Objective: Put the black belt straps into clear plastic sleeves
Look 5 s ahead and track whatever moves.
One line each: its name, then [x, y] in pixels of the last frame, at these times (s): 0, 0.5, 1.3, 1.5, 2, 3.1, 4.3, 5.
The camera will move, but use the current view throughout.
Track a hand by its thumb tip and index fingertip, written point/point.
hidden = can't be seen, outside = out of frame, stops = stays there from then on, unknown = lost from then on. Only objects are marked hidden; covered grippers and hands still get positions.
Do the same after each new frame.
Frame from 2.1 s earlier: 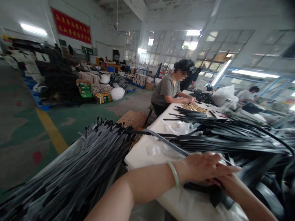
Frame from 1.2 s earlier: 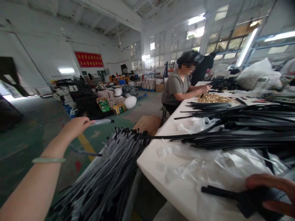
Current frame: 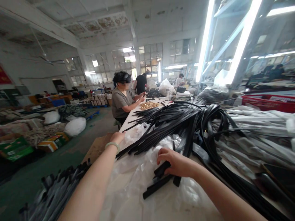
black belt strap: [163, 169] [163, 170] [161, 143] [165, 142] [158, 162] [169, 175] [160, 151] [161, 148]
clear plastic sleeve: hidden hidden [127, 128] [136, 130] [153, 152] [154, 159] [147, 149] [146, 148]
right hand: [167, 174]/[159, 166] [166, 171]/[167, 168] [166, 146]/[165, 147] [166, 145]/[165, 143] [161, 159]/[156, 151] [166, 165]/[155, 165] [162, 152]/[166, 155] [163, 148]/[166, 153]

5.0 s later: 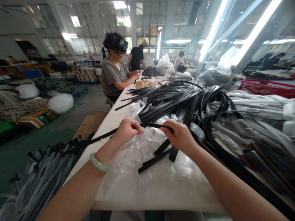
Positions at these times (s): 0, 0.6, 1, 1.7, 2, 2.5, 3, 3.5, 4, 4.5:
black belt strap: [159, 126] [158, 129] [155, 132] [158, 138] [160, 129] [207, 116] [175, 131] [154, 141] [146, 161] [166, 170]
clear plastic sleeve: [142, 127] [144, 128] [150, 132] [156, 134] [149, 127] [170, 115] [201, 148] [153, 144] [150, 159] [166, 184]
left hand: [146, 132]/[142, 132] [146, 132]/[144, 129] [148, 135]/[150, 136] [157, 138]/[156, 137] [148, 135]/[144, 127] [139, 125]/[139, 124] [132, 120]/[131, 118] [157, 148]/[152, 154] [160, 153]/[153, 166] [174, 202]/[164, 202]
right hand: [161, 127]/[164, 132] [160, 129]/[162, 133] [158, 132]/[163, 136] [154, 140]/[158, 139] [166, 132]/[166, 134] [203, 122]/[195, 126] unknown

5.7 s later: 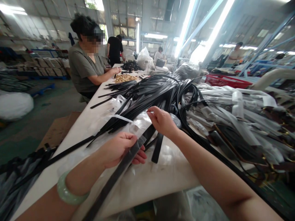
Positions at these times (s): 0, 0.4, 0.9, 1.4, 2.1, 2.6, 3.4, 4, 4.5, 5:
black belt strap: [135, 150] [134, 150] [134, 149] [133, 150] [131, 152] [128, 151] [18, 184] hidden hidden hidden
clear plastic sleeve: [124, 167] [122, 167] [122, 167] [121, 167] [119, 171] [119, 169] outside hidden hidden hidden
clear plastic sleeve: hidden hidden hidden hidden hidden hidden hidden hidden [137, 126] [149, 115]
left hand: [140, 138]/[144, 149] [140, 138]/[142, 147] [140, 138]/[142, 147] [141, 137]/[141, 149] [144, 136]/[142, 147] [140, 130]/[139, 141] [51, 156]/[62, 152] unknown
right hand: [145, 117]/[143, 117] [146, 116]/[145, 114] [149, 114]/[146, 114] [148, 115]/[146, 114] [144, 118]/[143, 117] [140, 117]/[141, 125] [155, 111]/[152, 112] [148, 121]/[148, 121] [142, 129]/[138, 126] [151, 117]/[153, 117]

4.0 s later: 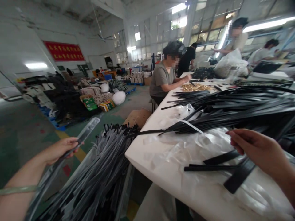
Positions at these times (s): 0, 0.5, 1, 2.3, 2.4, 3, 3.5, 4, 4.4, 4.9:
black belt strap: [221, 158] [221, 158] [221, 158] hidden hidden [223, 153] [233, 141] [228, 138] [214, 145] [199, 152]
clear plastic sleeve: hidden [212, 135] [240, 128] [210, 161] [209, 157] [206, 133] [206, 135] [206, 134] [209, 144] [193, 154]
left hand: [84, 143]/[83, 146] [141, 118]/[140, 112] [240, 138]/[236, 135] unknown
right hand: [230, 135]/[229, 136] [218, 140]/[213, 135] [243, 132]/[245, 133] [228, 162]/[226, 160] [220, 161]/[217, 160] [228, 152]/[226, 148] [242, 144]/[238, 142] [239, 137]/[230, 137] [225, 142]/[219, 143] [220, 132]/[216, 125]

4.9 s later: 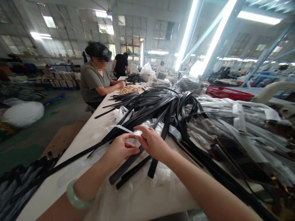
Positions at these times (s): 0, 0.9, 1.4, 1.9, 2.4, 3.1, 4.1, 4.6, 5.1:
black belt strap: [129, 162] [130, 172] [125, 175] [123, 178] [124, 176] [122, 178] [119, 182] hidden hidden
clear plastic sleeve: [124, 168] [121, 185] [117, 187] [116, 187] [117, 186] [115, 189] [110, 202] hidden hidden
left hand: [141, 149]/[138, 138] [148, 152]/[144, 165] [147, 152]/[141, 162] [148, 150]/[141, 161] [148, 151]/[141, 161] [147, 150]/[141, 161] [143, 145]/[141, 152] unknown
right hand: [140, 133]/[137, 128] [141, 134]/[137, 123] [142, 134]/[136, 126] [138, 136]/[134, 127] [141, 133]/[137, 125] [141, 137]/[135, 128] [136, 140]/[142, 143] [147, 141]/[143, 138] unknown

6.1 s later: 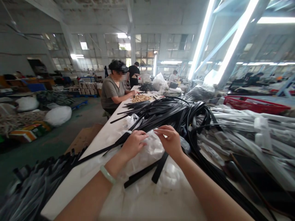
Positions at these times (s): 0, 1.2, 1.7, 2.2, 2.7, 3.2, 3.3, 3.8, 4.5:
clear plastic sleeve: [150, 134] hidden hidden hidden [144, 155] [142, 152] [143, 155] [136, 170] [137, 171]
black belt strap: [139, 176] [139, 176] [139, 176] [139, 176] [154, 169] [153, 168] [155, 167] [155, 135] [154, 131]
right hand: [157, 132]/[153, 132] [142, 149]/[138, 140] [141, 149]/[138, 139] [174, 120]/[166, 124] [162, 144]/[172, 153] [169, 144]/[172, 147] [169, 142]/[171, 145] [164, 127]/[163, 126] [163, 125]/[163, 125]

